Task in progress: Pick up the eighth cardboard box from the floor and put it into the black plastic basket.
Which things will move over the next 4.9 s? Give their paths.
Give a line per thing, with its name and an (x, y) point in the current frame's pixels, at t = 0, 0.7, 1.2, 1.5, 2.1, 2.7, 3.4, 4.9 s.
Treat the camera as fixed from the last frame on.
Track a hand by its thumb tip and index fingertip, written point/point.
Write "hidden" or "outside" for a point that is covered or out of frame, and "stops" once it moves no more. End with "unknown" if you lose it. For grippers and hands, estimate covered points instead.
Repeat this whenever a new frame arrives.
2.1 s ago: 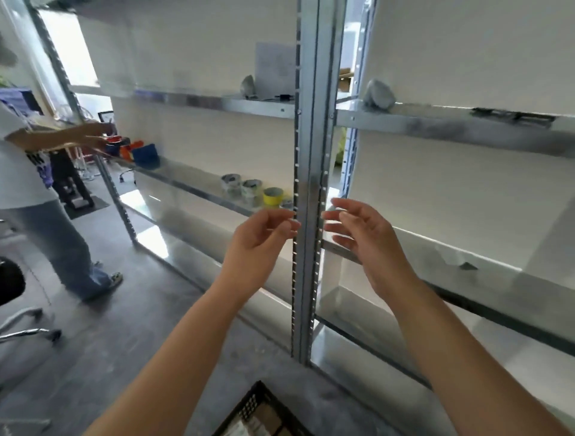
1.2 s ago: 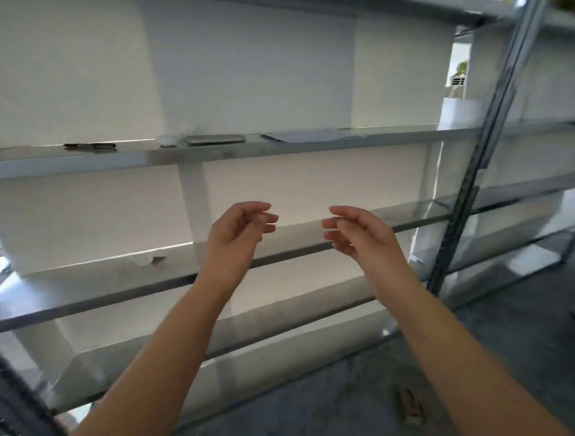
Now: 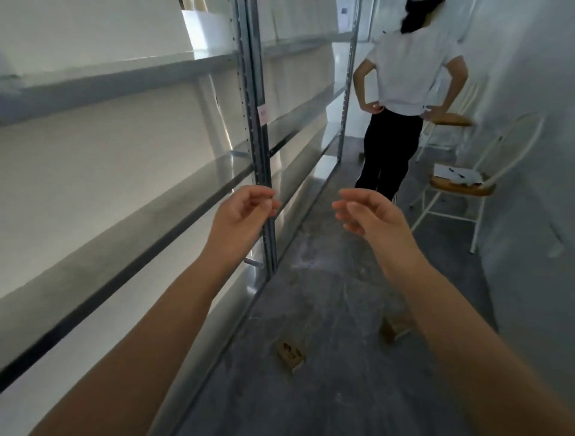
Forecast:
small cardboard box with printed logo and '69' shipping label: (290, 354) (290, 354) (290, 354) (290, 354) (292, 347) (299, 203) (293, 124) (186, 155)
left hand: (265, 201)/(275, 194) (304, 179)/(308, 175) (288, 264)/(290, 262) (285, 312)/(286, 311) (288, 327)/(288, 336) (285, 196)/(280, 190) (284, 149)/(270, 119) (162, 162)/(126, 140)
right hand: (350, 203)/(340, 195) (346, 183)/(339, 178) (320, 271)/(316, 268) (309, 315)/(308, 315) (298, 330)/(296, 333) (321, 209)/(316, 209) (318, 119)/(314, 125) (203, 146)/(182, 130)

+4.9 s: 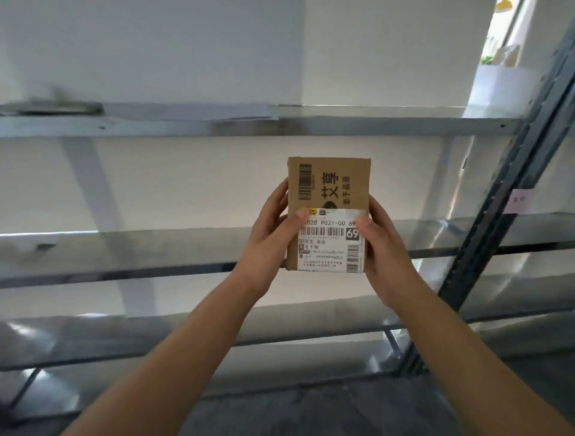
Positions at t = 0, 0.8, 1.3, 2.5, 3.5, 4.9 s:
small cardboard box with printed logo and '69' shipping label: (328, 214) outside outside outside outside outside
left hand: (301, 210)/(293, 178) outside outside outside outside outside
right hand: (353, 213)/(354, 189) outside outside outside outside outside

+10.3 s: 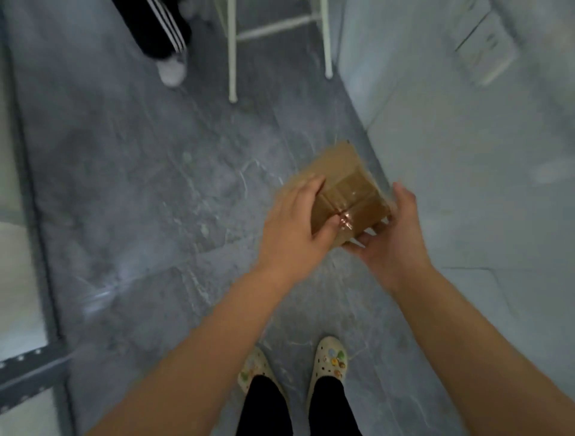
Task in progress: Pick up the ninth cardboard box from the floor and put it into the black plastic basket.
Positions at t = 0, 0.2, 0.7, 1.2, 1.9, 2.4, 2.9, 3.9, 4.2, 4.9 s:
brown cardboard box with red stamps and long white shipping label: (340, 195) outside hidden hidden hidden hidden hidden hidden hidden hidden
left hand: (341, 216)/(323, 178) outside unknown
right hand: (387, 184)/(356, 191) outside/(437, 27) unknown

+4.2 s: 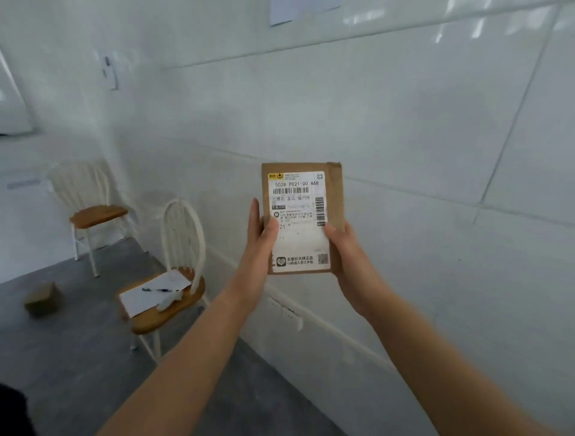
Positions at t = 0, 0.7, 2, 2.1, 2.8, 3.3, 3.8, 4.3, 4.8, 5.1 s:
brown cardboard box with red stamps and long white shipping label: (303, 218) outside hidden hidden hidden hidden hidden hidden hidden hidden
left hand: (278, 214)/(260, 193) (558, 294)/outside unknown
right hand: (322, 226)/(318, 214) outside unknown

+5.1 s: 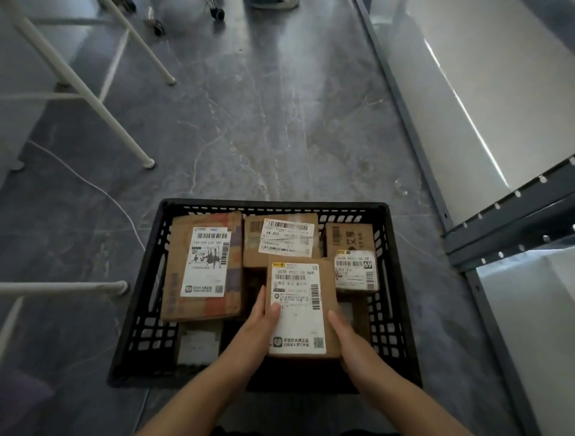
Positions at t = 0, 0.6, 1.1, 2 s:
brown cardboard box with red stamps and long white shipping label: (302, 307) (303, 317) (300, 318) (297, 319)
left hand: (278, 300)/(271, 276) (286, 320)/(281, 290) (288, 317)/(275, 290) (235, 309)/(212, 257)
right hand: (324, 312)/(313, 300) (314, 316)/(317, 301) (314, 317)/(316, 301) (328, 285)/(333, 248)

